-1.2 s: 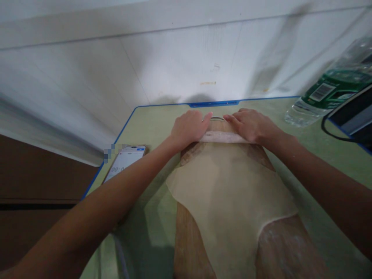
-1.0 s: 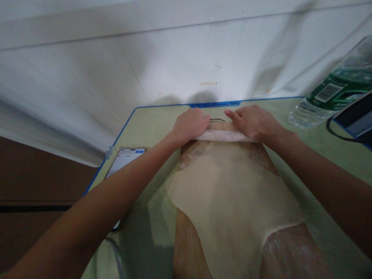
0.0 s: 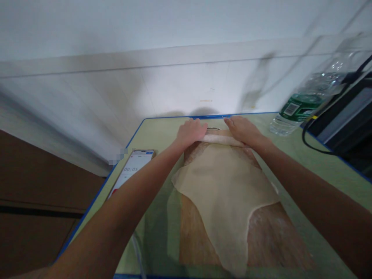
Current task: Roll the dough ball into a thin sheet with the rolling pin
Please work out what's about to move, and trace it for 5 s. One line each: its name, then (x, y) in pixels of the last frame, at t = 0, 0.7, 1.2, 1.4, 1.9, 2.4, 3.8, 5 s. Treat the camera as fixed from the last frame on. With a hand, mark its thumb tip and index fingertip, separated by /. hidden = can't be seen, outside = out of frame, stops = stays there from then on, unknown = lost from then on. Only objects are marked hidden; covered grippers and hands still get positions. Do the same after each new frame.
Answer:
floured wooden rolling pin: (217, 139) (217, 161) (219, 149) (217, 143) (215, 136) (214, 132) (217, 157) (216, 133)
left hand: (205, 124)/(198, 127) (210, 170)/(197, 157) (213, 144)/(204, 132) (212, 133)/(203, 132) (210, 117)/(202, 126) (206, 115)/(203, 117) (213, 168)/(203, 150) (213, 114)/(207, 121)
right hand: (225, 120)/(226, 125) (233, 164)/(232, 157) (228, 147)/(232, 135) (225, 136)/(226, 130) (220, 122)/(222, 124) (218, 118)/(219, 121) (239, 176)/(237, 157) unknown

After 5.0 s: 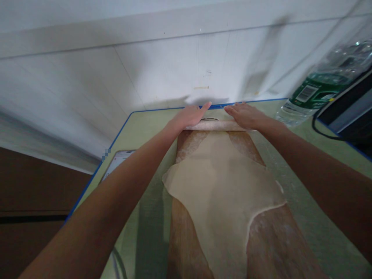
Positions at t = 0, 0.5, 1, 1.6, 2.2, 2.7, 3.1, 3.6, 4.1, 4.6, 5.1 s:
floured wooden rolling pin: (214, 126) (216, 143) (219, 156) (217, 133) (215, 125) (217, 134) (220, 167) (221, 176) (219, 163) (219, 153) (220, 148)
left hand: (210, 104)/(204, 112) (214, 139)/(200, 132) (213, 165)/(203, 145) (217, 116)/(207, 124) (209, 99)/(203, 107) (215, 124)/(200, 130) (213, 179)/(199, 164) (214, 172)/(206, 151) (219, 143)/(211, 134) (222, 118)/(209, 132) (220, 112)/(205, 127)

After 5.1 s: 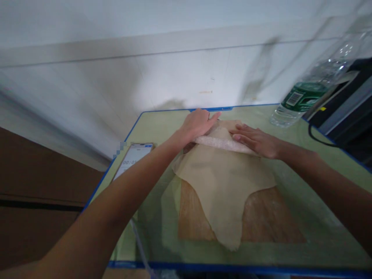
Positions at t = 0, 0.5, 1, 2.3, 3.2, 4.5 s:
floured wooden rolling pin: (221, 144) (216, 153) (215, 151) (221, 137) (218, 144) (218, 134)
left hand: (221, 113)/(208, 126) (207, 142)/(204, 138) (207, 140)/(203, 130) (222, 115)/(210, 125) (209, 131)/(197, 136) (214, 132)/(200, 136)
right hand: (233, 139)/(226, 135) (235, 162)/(233, 145) (226, 164)/(231, 146) (229, 146)/(226, 136) (236, 141)/(230, 135) (228, 123)/(225, 125)

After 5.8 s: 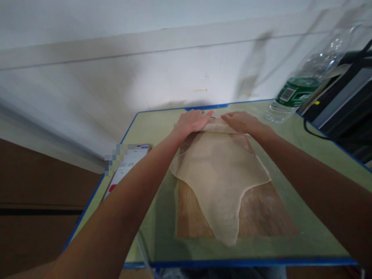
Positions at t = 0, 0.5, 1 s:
left hand: (214, 111)/(204, 118) (210, 99)/(200, 110) (208, 103)/(199, 113)
right hand: (222, 116)/(223, 120) (221, 101)/(226, 110) (224, 109)/(224, 114)

